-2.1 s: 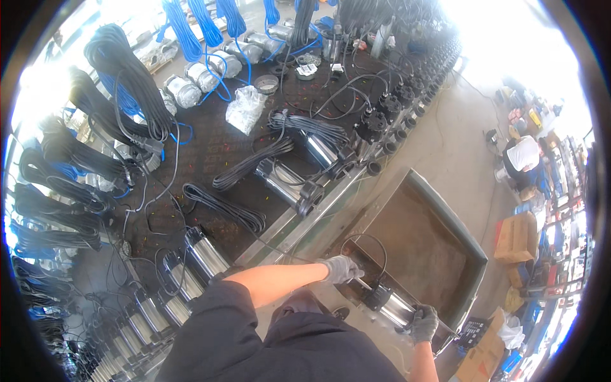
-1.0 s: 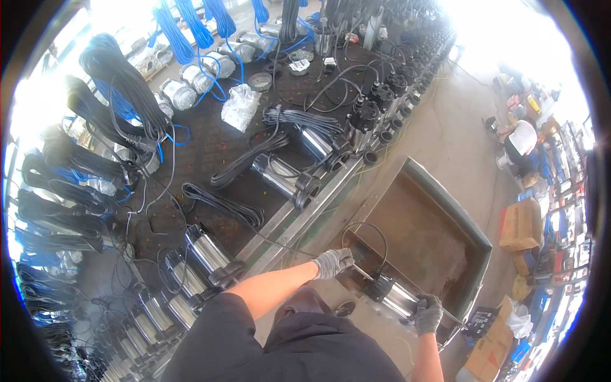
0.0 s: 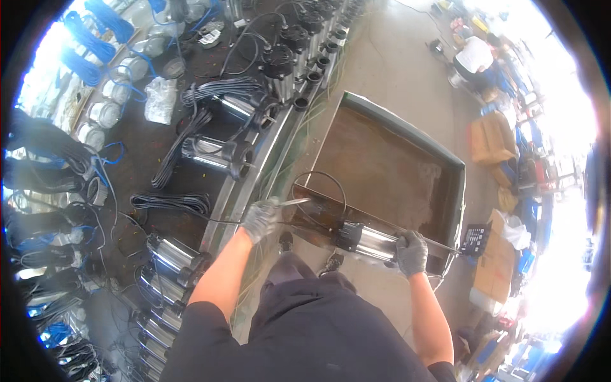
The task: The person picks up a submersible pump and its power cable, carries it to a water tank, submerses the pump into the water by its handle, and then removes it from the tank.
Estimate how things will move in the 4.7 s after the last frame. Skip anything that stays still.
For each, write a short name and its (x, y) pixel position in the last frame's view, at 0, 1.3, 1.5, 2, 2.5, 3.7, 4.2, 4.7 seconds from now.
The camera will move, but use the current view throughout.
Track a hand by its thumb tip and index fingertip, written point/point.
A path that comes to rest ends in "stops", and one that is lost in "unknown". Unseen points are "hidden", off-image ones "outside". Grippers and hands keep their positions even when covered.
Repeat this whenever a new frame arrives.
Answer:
metal socket wrench: (291, 202) (304, 201) stops
left hand: (275, 199)/(273, 209) (301, 177)/(301, 173) (292, 177)/(290, 175) (325, 230)/(325, 225) (347, 245)/(349, 234) (351, 239)/(355, 225) (348, 244)/(356, 227) (345, 248)/(349, 236)
right hand: (402, 240)/(402, 236) (399, 240)/(399, 237) (398, 240)/(397, 238) (424, 238)/(421, 234) (409, 256)/(404, 264) (419, 247)/(409, 243) (418, 251)/(407, 245) (402, 261)/(397, 261)

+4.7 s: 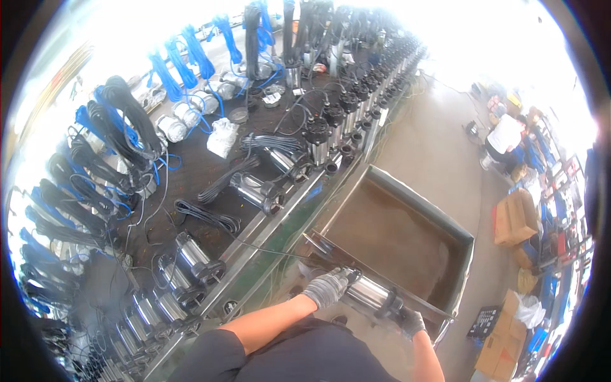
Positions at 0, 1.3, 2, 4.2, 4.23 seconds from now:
left hand: (342, 287)/(348, 278) (379, 279)/(392, 288) (379, 280)/(380, 296) (265, 168)/(265, 163) (262, 156)/(262, 152)
right hand: (396, 314)/(392, 315) (408, 332)/(420, 328) (367, 312)/(383, 301) (389, 299)/(393, 294) (390, 299)/(393, 294)

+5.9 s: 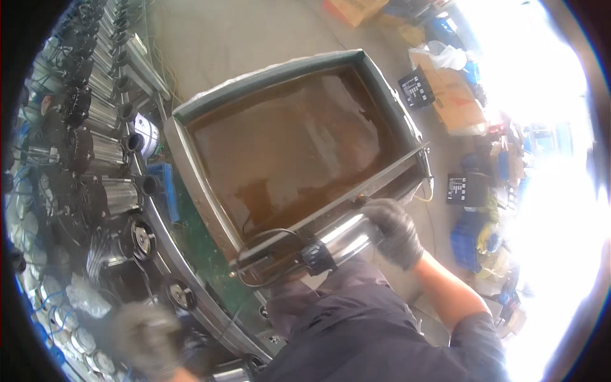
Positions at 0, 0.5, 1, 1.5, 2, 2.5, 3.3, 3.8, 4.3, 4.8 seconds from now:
steel and black submersible pump: (342, 241) (396, 232) (349, 239) (350, 236) (353, 242) (356, 235) (445, 87) (487, 89) (513, 196) (474, 222)
bundled black power cable: (171, 353) (171, 353) (171, 353) (171, 353) (171, 353) (174, 338) outside outside (466, 356) (458, 148)
left hand: (156, 317)/(154, 317) (387, 252)/(375, 234) (356, 247)/(344, 218) (355, 242)/(344, 217) (273, 302)/(265, 303) (171, 341)/(181, 329) outside outside (525, 320)/(514, 316) (513, 189)/(507, 163)
right hand: (367, 226)/(363, 212) (408, 241)/(404, 230) (366, 208)/(361, 209) (369, 205)/(363, 210) (377, 221)/(376, 199) (382, 211)/(369, 197) (445, 149)/(427, 112) (478, 139)/(468, 108) (504, 229)/(504, 216) (467, 241)/(465, 239)

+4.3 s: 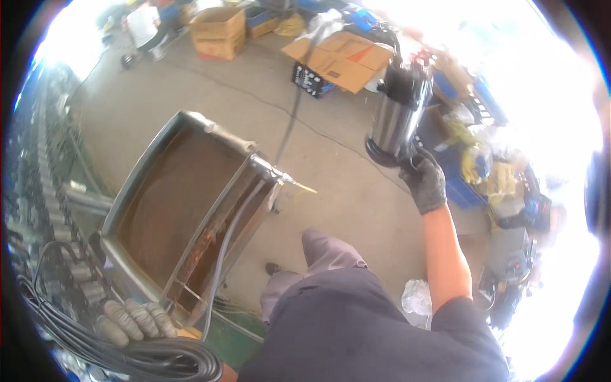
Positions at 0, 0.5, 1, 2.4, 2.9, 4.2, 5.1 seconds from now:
steel and black submersible pump: (399, 115) (420, 164) (384, 141) (361, 137) stops
steel and black submersible pump: (140, 351) (140, 351) (140, 351) (140, 351) (140, 351) (142, 355) (177, 309)
bundled black power cable: (119, 351) (278, 121) (359, 118) (352, 115) stops
bundled black power cable: (148, 375) (148, 375) (148, 375) (148, 375) (148, 375) (148, 375) (162, 341)
left hand: (114, 346)/(130, 343) (359, 114)/(328, 93) (360, 109)/(360, 102) (350, 325)/(345, 332) (304, 330)/(299, 333) (140, 337)/(138, 340) (175, 294)/(178, 292)
right hand: (419, 163)/(414, 146) (425, 190)/(422, 188) (386, 158)/(382, 158) (396, 197)/(396, 201) (345, 187)/(341, 188) (332, 239)/(329, 237) (211, 291)/(205, 271)

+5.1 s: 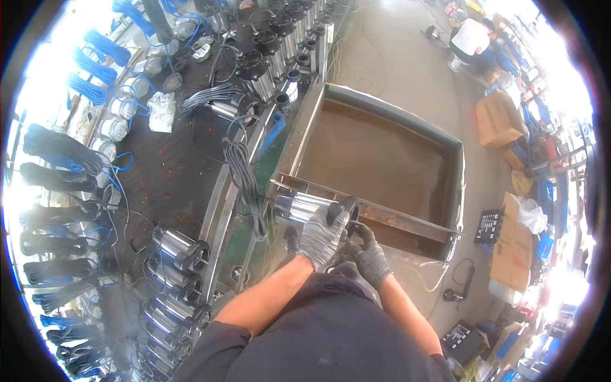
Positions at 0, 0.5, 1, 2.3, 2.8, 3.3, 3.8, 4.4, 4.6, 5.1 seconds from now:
steel and black submersible pump: (313, 210) (320, 212) (328, 212) (361, 224) (356, 220) stops
bundled black power cable: (246, 186) (271, 237) (271, 237) (271, 237) (252, 239) (269, 226) (277, 230) (139, 173) (161, 173) (161, 173)
left hand: (347, 215)/(341, 213) (360, 230)/(360, 225) (331, 239)/(332, 226) (256, 236)/(253, 236) (251, 226)/(248, 218) (247, 228)/(252, 223) (265, 227)/(269, 221) (144, 173)/(145, 154) (133, 180)/(137, 157) (322, 219)/(314, 201)
right hand: (347, 243)/(357, 227) (358, 221)/(355, 214) (363, 216)/(361, 217) (392, 231)/(388, 222) (273, 273)/(261, 255) (234, 226)/(244, 249) (248, 193)/(255, 233) (211, 212)/(205, 225) (235, 244)/(243, 244) (380, 229)/(386, 219)

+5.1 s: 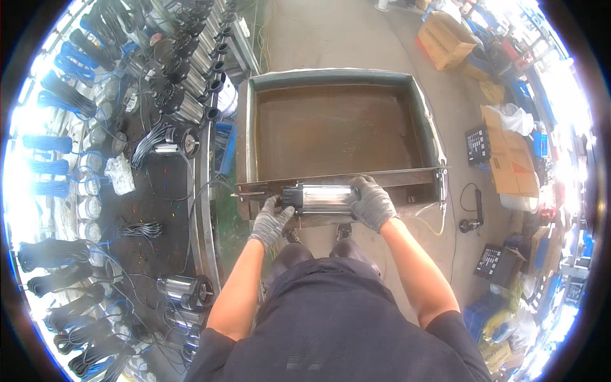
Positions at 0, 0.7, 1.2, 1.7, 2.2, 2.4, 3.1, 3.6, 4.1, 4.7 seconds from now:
steel and black submersible pump: (325, 200) (315, 201) (316, 201) (313, 201) (312, 203) (310, 202) (310, 201) (308, 201) (306, 201) (298, 205)
metal T-handle wrench: (440, 186) (440, 186) (422, 187) (371, 203) (372, 202) (370, 201) (369, 201) (370, 201) (372, 200) (383, 199)
left hand: (292, 210)/(279, 196) (290, 219)/(272, 206) (293, 219)/(275, 205) (289, 218)/(272, 205) (288, 217)/(272, 204) (286, 217)/(269, 202) (286, 217)/(269, 202) (286, 217)/(268, 202) (285, 218)/(267, 203) (278, 221)/(259, 208)
right hand: (351, 198)/(354, 184) (430, 202)/(439, 200) (426, 198)/(424, 196) (374, 207)/(371, 202) (375, 204)/(372, 200) (374, 203)/(371, 198) (370, 193)/(368, 190) (374, 196)/(368, 201) (379, 197)/(373, 202) (376, 203)/(371, 204)

